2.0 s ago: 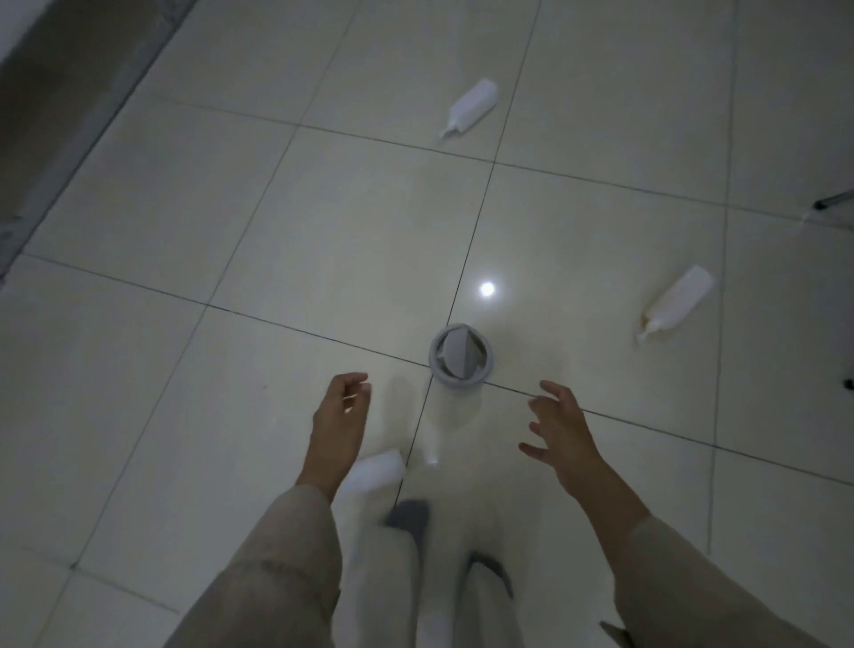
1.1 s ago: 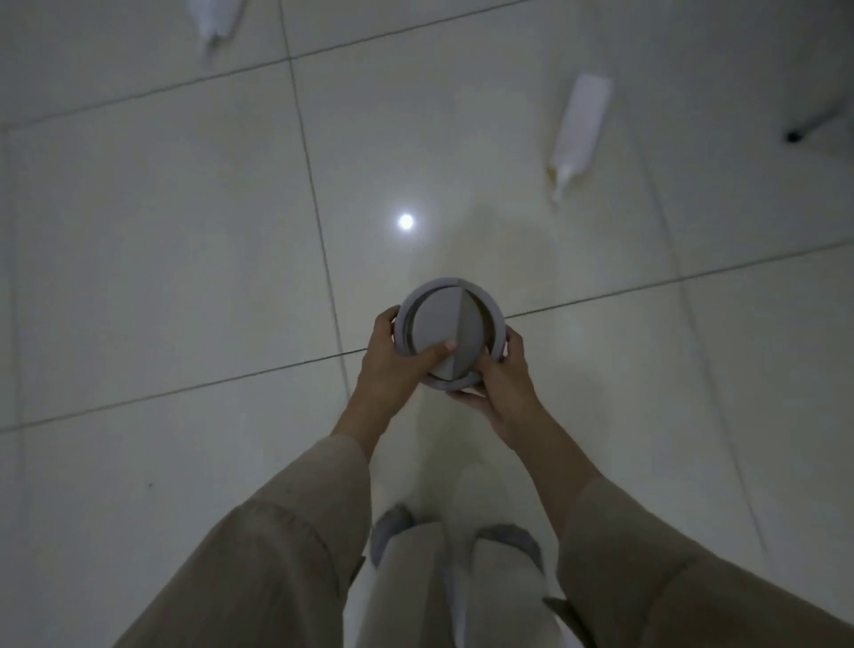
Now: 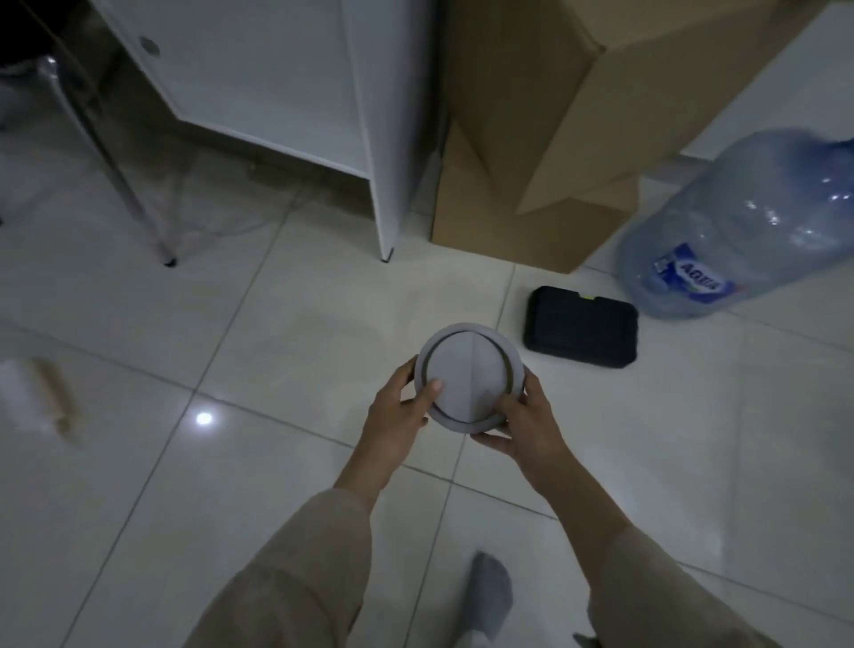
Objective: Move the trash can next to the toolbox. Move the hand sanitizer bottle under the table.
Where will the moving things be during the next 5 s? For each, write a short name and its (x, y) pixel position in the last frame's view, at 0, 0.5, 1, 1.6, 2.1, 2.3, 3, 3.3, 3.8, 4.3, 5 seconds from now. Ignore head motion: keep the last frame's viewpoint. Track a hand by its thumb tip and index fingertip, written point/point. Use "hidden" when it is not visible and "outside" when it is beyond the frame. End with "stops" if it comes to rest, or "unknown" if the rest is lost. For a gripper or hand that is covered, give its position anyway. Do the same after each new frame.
small gray swing-lid trash can: (468, 378) (504, 309) (502, 304) (512, 309) stops
white translucent pump bottle: outside outside outside outside outside outside outside outside outside outside (98, 333)
pump bottle with orange liquid: (32, 395) (32, 395) (32, 395) (32, 395) (32, 395) (32, 395) (32, 395) (32, 395) (22, 393) (12, 388) (277, 310)
left hand: (448, 373)/(435, 350) (492, 286)/(483, 275) (480, 296)/(477, 288) (251, 450)/(252, 435) outside outside outside outside outside outside (136, 345)/(88, 331)
right hand: (498, 399)/(507, 361) (525, 320)/(541, 310) (514, 315)/(524, 311) (336, 423)/(323, 412) outside outside outside outside (2, 431)/outside outside (272, 284)/(299, 298)

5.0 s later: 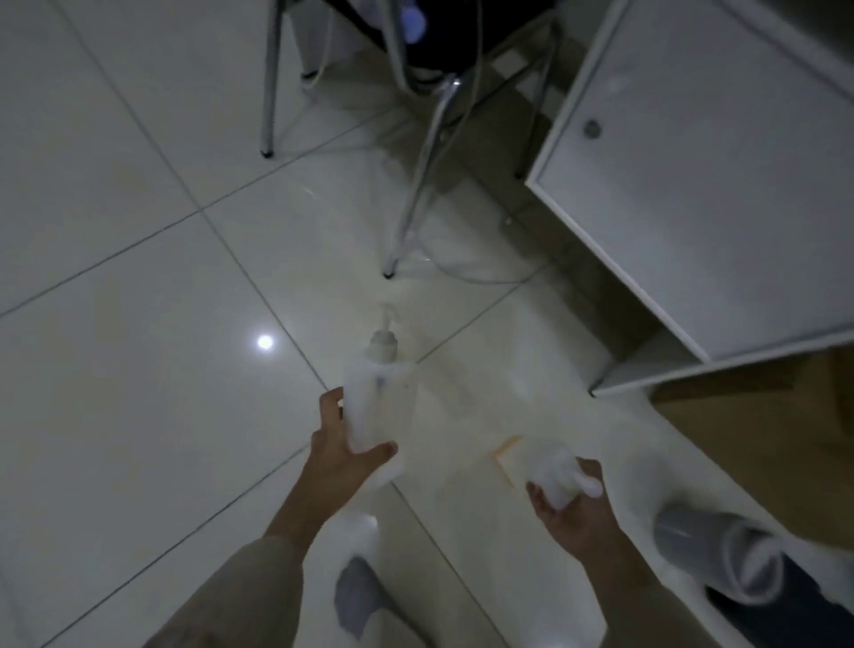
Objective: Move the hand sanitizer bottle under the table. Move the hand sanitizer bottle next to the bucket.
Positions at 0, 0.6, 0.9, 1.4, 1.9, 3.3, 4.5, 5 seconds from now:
white translucent pump bottle: (379, 408) (663, 491) (640, 449) (623, 470) stops
pump bottle with orange liquid: (544, 468) (736, 536) (675, 478) (683, 484) stops
left hand: (412, 449)/(367, 394) (685, 528)/(641, 467) (637, 473)/(626, 436) (600, 504)/(586, 445) (317, 448)/(289, 416) outside outside outside
right hand: (598, 477)/(561, 453) (769, 529)/(757, 522) (702, 476)/(685, 468) (704, 522)/(680, 515) (440, 427)/(438, 429) outside outside outside

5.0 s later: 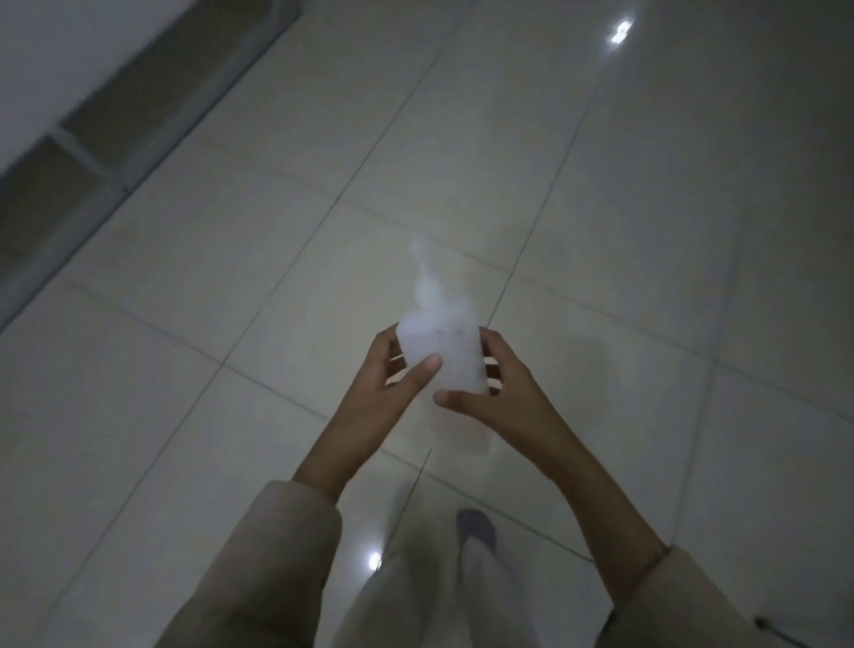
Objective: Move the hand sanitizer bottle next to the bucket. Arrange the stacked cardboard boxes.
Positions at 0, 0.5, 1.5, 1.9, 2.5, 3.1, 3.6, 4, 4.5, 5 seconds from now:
white translucent pump bottle: (444, 363) hidden hidden hidden hidden hidden hidden outside outside outside

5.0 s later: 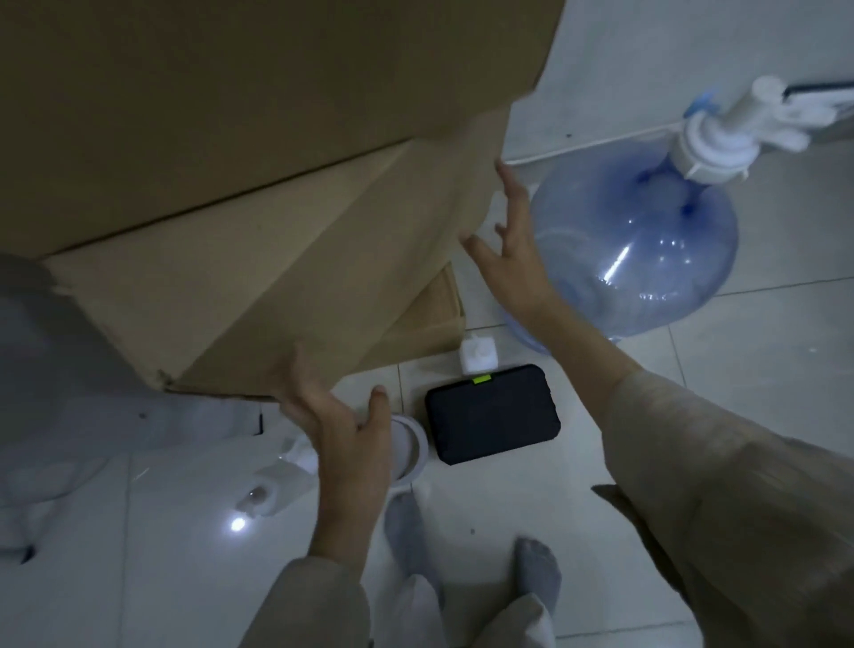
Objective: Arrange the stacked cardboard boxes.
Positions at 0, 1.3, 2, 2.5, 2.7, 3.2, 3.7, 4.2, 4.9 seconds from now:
brown cardboard box: (300, 274) (259, 230) (255, 209) (253, 190) (251, 187) (253, 200) (263, 185) (256, 298) (256, 298)
brown cardboard box: (254, 94) (254, 94) (254, 94) (254, 94) (254, 94) (254, 94) (254, 94) (254, 94) outside
left hand: (362, 386)/(286, 353) (266, 355)/(170, 372) (244, 347)/(134, 336) (247, 319)/(184, 303) (246, 318)/(183, 302) (240, 329)/(185, 305) (249, 320)/(197, 293) (83, 313)/outside (16, 137)/outside
right hand: (463, 229)/(502, 169) (399, 325)/(458, 237) (409, 326)/(427, 268) (407, 287)/(421, 263) (407, 285)/(421, 260) (417, 266)/(423, 258) (415, 267)/(434, 265) (476, 226)/(503, 117) (426, 29)/outside

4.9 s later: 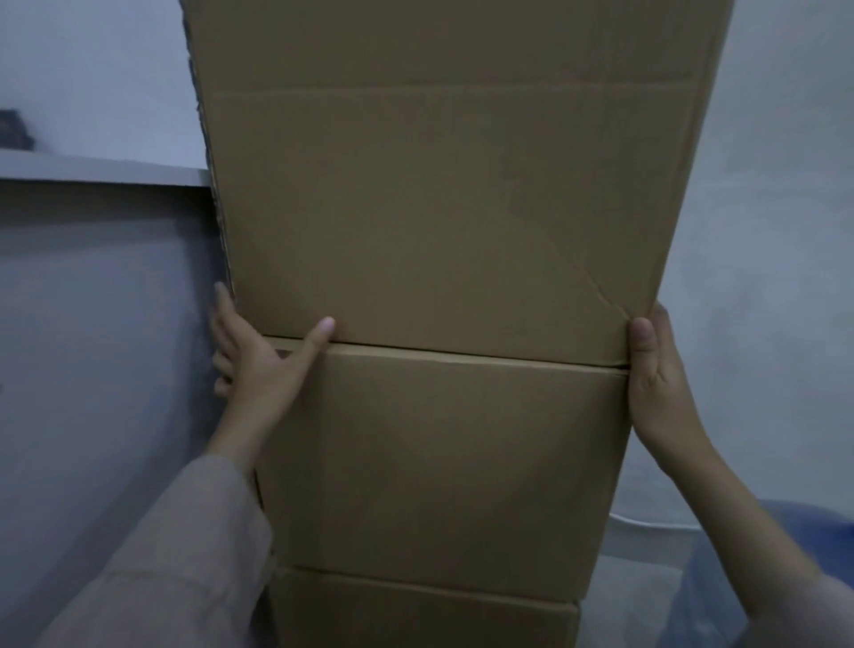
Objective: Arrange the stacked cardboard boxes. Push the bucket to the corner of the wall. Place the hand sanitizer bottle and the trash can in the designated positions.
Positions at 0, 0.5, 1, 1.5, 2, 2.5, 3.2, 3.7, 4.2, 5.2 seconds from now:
blue AQUA water jug: (767, 575) (767, 575) (767, 575) outside (719, 556) (691, 549) stops
left hand: (326, 318)/(219, 284) (289, 322)/(240, 312) (575, 503)/(499, 426) outside (778, 601)/(701, 492) (712, 593)/(686, 506) outside outside outside outside
right hand: (636, 318)/(619, 290) (647, 336)/(615, 313) (664, 447)/(671, 388) outside (789, 576)/outside (759, 567)/(837, 568) outside outside outside outside

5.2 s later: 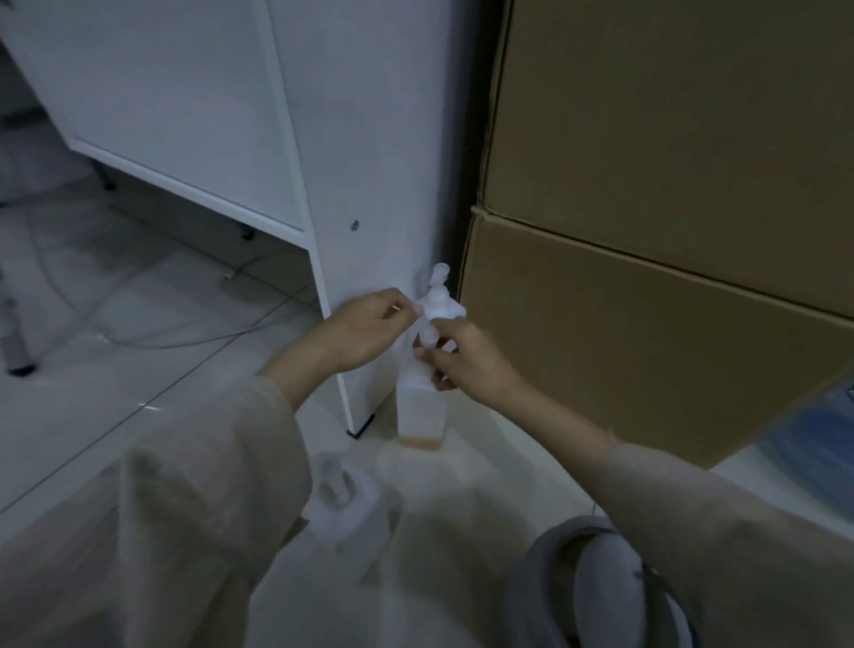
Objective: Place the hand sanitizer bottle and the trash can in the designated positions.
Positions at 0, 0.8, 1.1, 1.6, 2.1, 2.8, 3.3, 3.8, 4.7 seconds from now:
small gray swing-lid trash can: (596, 592) (596, 592) (596, 592) (596, 592) (596, 592) (596, 592) (592, 616) (508, 413) (511, 391)
white translucent pump bottle: (347, 514) (334, 525) (337, 504) (382, 405) stops
left hand: (420, 307)/(415, 324) (309, 529)/(346, 494) (354, 423)/(379, 408) (370, 338)/(396, 336) (371, 346)/(400, 350) (456, 353)/(472, 350) (567, 608)/(594, 522) (481, 435)/(481, 390) outside
right hand: (419, 345)/(422, 356) (425, 350)/(419, 344) (420, 372)/(415, 363) (404, 420)/(415, 383) (391, 414)/(389, 390) (466, 365)/(449, 349) (661, 542)/(624, 551) (562, 437)/(551, 430) outside

